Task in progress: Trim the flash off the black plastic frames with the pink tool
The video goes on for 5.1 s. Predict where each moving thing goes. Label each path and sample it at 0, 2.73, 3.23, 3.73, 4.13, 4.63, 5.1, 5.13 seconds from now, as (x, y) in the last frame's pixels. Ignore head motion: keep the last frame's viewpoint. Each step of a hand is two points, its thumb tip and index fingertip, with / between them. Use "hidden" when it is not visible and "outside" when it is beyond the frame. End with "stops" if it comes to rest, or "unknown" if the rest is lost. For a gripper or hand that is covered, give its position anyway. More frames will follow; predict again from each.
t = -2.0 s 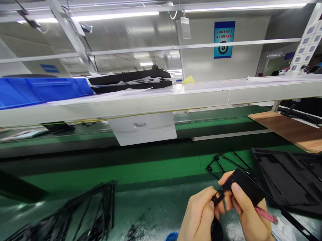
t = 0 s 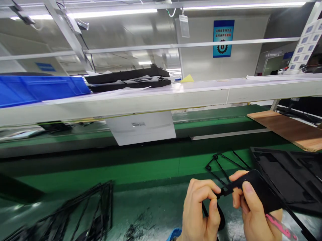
black plastic frame with glossy panel: (258, 189) hidden hidden (252, 194) (256, 191) (261, 205) (263, 196) (263, 196)
pink trimming tool: (278, 225) hidden hidden (265, 225) (269, 221) (262, 236) (268, 230) (268, 230)

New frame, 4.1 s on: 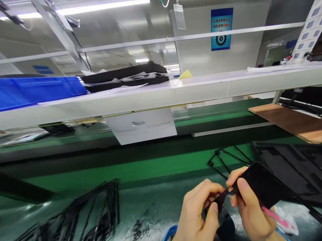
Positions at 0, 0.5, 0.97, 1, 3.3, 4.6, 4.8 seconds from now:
black plastic frame with glossy panel: (260, 185) (265, 200) (267, 191) (268, 191) hidden (261, 187) (261, 190)
pink trimming tool: (274, 216) (266, 231) (273, 226) (273, 225) hidden (267, 215) (266, 218)
left hand: (217, 202)/(227, 201) (213, 189)/(221, 193) stops
right hand: (237, 174)/(228, 185) (239, 179)/(229, 185) (244, 175)/(230, 181) (243, 174)/(230, 180) unknown

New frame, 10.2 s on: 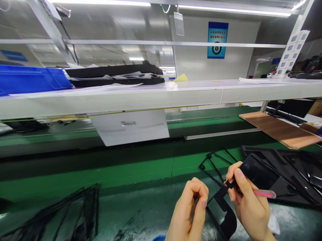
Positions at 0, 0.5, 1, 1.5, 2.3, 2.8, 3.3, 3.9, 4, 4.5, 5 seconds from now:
black plastic frame with glossy panel: (258, 174) (257, 174) (257, 172) (238, 177) (252, 172) (254, 177) (255, 179) (256, 178) (256, 179) (257, 178) (256, 176)
pink trimming tool: (264, 193) (262, 193) (263, 190) (232, 192) (250, 186) (248, 196) (251, 200) (253, 199) (253, 200) (254, 201) (243, 197)
left hand: (202, 194)/(206, 205) (203, 202)/(207, 202) (198, 220)/(199, 230) (192, 186)/(202, 191) (205, 187)/(203, 196) (212, 191)/(209, 217) (206, 193)/(208, 220) (209, 195)/(214, 226) (209, 194)/(213, 226) (211, 196)/(220, 224) (210, 196)/(221, 220)
right hand: (235, 168)/(229, 179) (234, 168)/(228, 177) (234, 166)/(228, 175) (214, 172)/(206, 187) (230, 164)/(221, 179) (227, 171)/(218, 184) (228, 176)/(218, 188) (229, 173)/(220, 188) (229, 174)/(220, 188) (229, 174)/(220, 189) (220, 173)/(214, 195)

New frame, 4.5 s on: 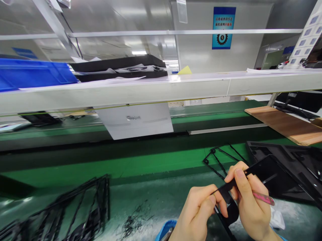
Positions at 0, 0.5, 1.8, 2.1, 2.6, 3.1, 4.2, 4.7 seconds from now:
black plastic frame with glossy panel: (267, 175) (265, 173) (266, 174) (268, 175) (270, 177) (279, 188) (278, 179) (283, 189)
pink trimming tool: (263, 198) (251, 194) (255, 195) (257, 198) (258, 199) (260, 204) (265, 196) (271, 210)
left hand: (216, 191)/(225, 218) (215, 191)/(226, 214) (219, 192)/(227, 215) (217, 190)/(226, 217) (216, 195)/(223, 202) (208, 188)/(217, 191) (206, 183)/(213, 190) (223, 194)/(219, 213)
right hand: (236, 170)/(226, 184) (227, 169)/(220, 191) (230, 169)/(222, 191) (231, 170)/(221, 190) (231, 173)/(221, 190) (238, 172)/(224, 186) (240, 168)/(228, 186) (244, 177)/(229, 192)

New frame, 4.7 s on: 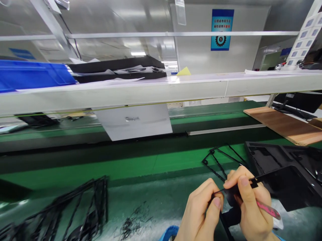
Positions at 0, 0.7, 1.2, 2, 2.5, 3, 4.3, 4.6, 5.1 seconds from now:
black plastic frame with glossy panel: (279, 188) (281, 194) (279, 196) (281, 193) (281, 200) (281, 190) (282, 198) (282, 191) (291, 197)
pink trimming tool: (268, 209) (270, 222) (265, 223) (269, 219) (263, 226) (268, 215) (263, 227) (269, 219) (275, 219)
left hand: (221, 194)/(217, 213) (216, 196)/(219, 223) (211, 208)/(216, 232) (216, 199)/(219, 228) (212, 209)/(214, 228) (218, 201)/(222, 230) (209, 210)/(220, 226) (211, 218)/(221, 231) (209, 195)/(217, 199)
right hand: (241, 177)/(227, 192) (243, 181)/(228, 197) (235, 184)/(224, 202) (242, 181)/(228, 199) (237, 185)/(224, 201) (242, 181)/(228, 197) (237, 186)/(225, 202) (240, 181)/(228, 200) (247, 177)/(229, 194)

